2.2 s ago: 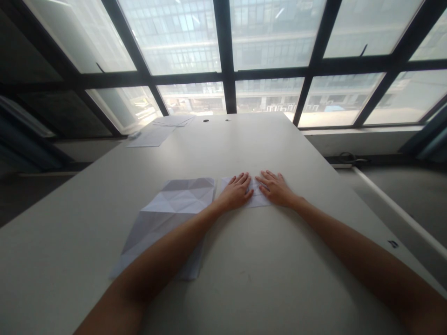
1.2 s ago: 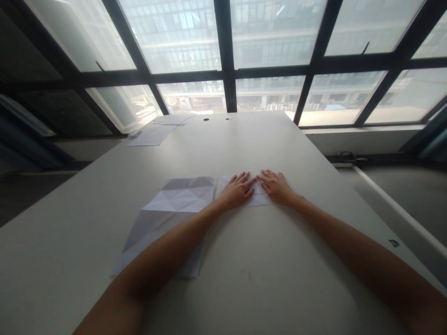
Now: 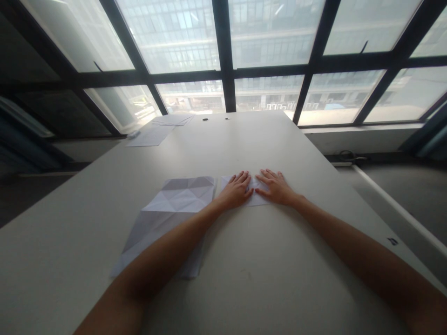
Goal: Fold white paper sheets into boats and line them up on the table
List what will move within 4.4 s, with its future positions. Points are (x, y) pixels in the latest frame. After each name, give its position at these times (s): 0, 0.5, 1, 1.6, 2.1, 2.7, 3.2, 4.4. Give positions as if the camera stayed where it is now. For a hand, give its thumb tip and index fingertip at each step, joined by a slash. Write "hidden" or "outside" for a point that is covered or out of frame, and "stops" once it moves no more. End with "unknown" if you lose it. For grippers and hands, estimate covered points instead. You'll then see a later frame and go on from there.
folded white paper sheet: (254, 190) (254, 190) (253, 190) (252, 189) (251, 187) (256, 189) (258, 189) (260, 196)
left hand: (253, 189)/(252, 177) (254, 189)/(253, 178) (253, 189)/(251, 176) (251, 188)/(247, 174) (241, 180)/(235, 170) (259, 193)/(261, 180) (257, 195)/(264, 182) (252, 194)/(262, 182)

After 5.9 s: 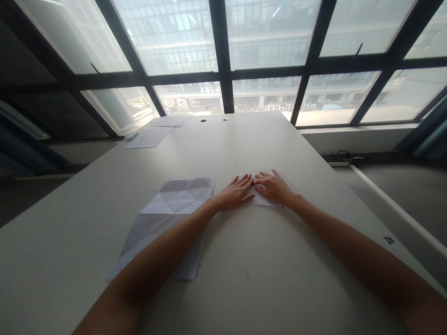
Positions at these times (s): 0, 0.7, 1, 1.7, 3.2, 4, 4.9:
folded white paper sheet: (256, 194) (256, 187) (255, 184) (257, 188) (254, 177) (249, 174) (253, 174)
left hand: (255, 197)/(256, 180) (256, 199)/(262, 187) (252, 186)/(255, 185) (257, 194)/(257, 180) (244, 179)/(243, 179) (244, 179)/(243, 172) (243, 177)/(240, 166)
right hand: (256, 187)/(252, 183) (256, 186)/(257, 187) (259, 186)/(259, 186) (258, 184)/(255, 174) (264, 179)/(263, 164) (259, 183)/(257, 174) (266, 171)/(268, 161)

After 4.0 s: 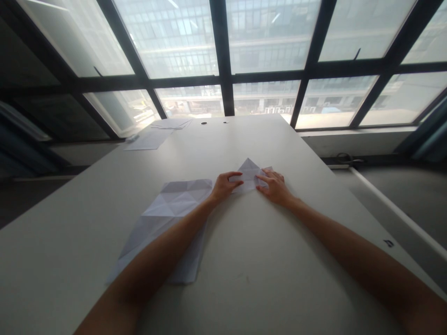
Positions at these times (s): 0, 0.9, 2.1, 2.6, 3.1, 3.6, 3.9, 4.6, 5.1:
folded white paper sheet: (249, 177) (253, 177) (252, 171) (253, 169) (253, 169) (254, 177) (253, 171) stops
left hand: (244, 181)/(243, 174) (243, 180)/(240, 169) (240, 175)/(236, 168) (239, 175)/(237, 167) (238, 174)/(238, 170) (236, 170)/(235, 169) stops
right hand: (258, 186)/(257, 177) (265, 173)/(268, 164) (266, 174)/(268, 166) (269, 173)/(268, 164) (268, 173)/(267, 166) (275, 165)/(278, 163) (271, 171)/(273, 166) (273, 170)/(275, 163) (277, 168)/(278, 163)

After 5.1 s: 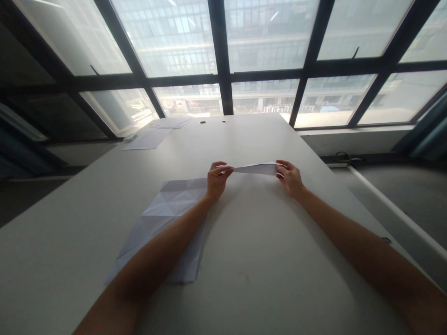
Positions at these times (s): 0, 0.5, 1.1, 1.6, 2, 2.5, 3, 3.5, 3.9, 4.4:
folded white paper sheet: (254, 168) (253, 168) (249, 177) stops
left hand: (234, 169)/(233, 168) (234, 169)/(233, 168) (253, 191)/(256, 178) (245, 186)/(237, 175) (243, 185)/(241, 176) (242, 184)/(239, 171) (239, 183)/(238, 176) (241, 184)/(239, 173) (241, 184)/(238, 177) (241, 184)/(239, 178)
right hand: (276, 167)/(277, 162) (274, 166)/(273, 167) (259, 185)/(250, 177) (258, 183)/(256, 177) (261, 182)/(258, 174) (263, 183)/(258, 171) (263, 182)/(256, 177) (261, 180)/(260, 172) (260, 183)/(262, 174) (262, 179)/(262, 173)

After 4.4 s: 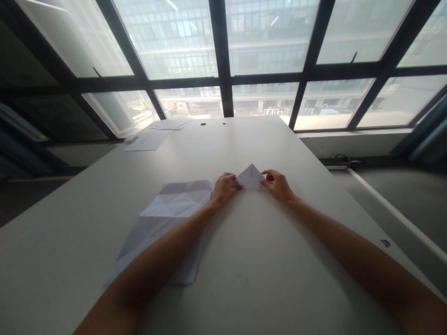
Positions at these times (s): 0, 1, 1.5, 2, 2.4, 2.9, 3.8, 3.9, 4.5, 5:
folded white paper sheet: (251, 178) (252, 175) (253, 172) (256, 172) (257, 169) (256, 171) (256, 171) (255, 172) (251, 169) (248, 168)
left hand: (240, 186)/(239, 180) (239, 183)/(237, 180) (239, 175)/(230, 166) (238, 177)/(235, 177) (241, 176)/(241, 175) (237, 172)/(235, 170) (239, 174)/(241, 175) (240, 175)/(241, 173) (240, 173)/(239, 179) (237, 171)/(236, 178)
right hand: (262, 181)/(261, 175) (262, 179)/(264, 176) (265, 177)/(266, 175) (268, 174)/(269, 173) (269, 173)/(270, 172) (267, 175)/(268, 174) (266, 175)/(267, 174) (265, 176)/(266, 175) (277, 167)/(273, 165) (270, 173)/(273, 172)

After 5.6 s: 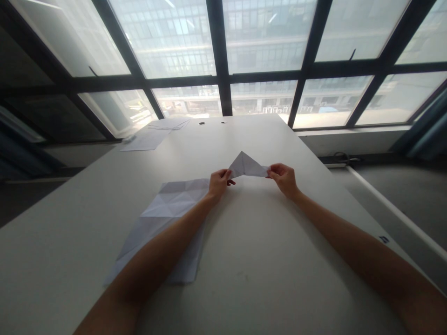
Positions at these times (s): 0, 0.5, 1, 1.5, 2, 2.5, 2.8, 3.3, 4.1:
folded white paper sheet: (245, 166) (243, 165) (246, 167) (243, 167) (244, 165) (250, 166) (247, 165) (251, 169) (253, 185)
left hand: (234, 168)/(234, 176) (233, 167)/(234, 174) (235, 169)/(235, 176) (233, 168)/(233, 175) (233, 168)/(233, 175) (236, 171)/(237, 174) (235, 170)/(235, 173) (238, 174)/(240, 173) (245, 194)/(257, 189)
right hand: (267, 171)/(269, 170) (265, 174)/(261, 170) (264, 179)/(261, 178) (265, 180)/(266, 181) (267, 175)/(267, 178) (273, 165)/(278, 160) (268, 168)/(265, 171) (271, 168)/(270, 165) (265, 179)/(263, 181)

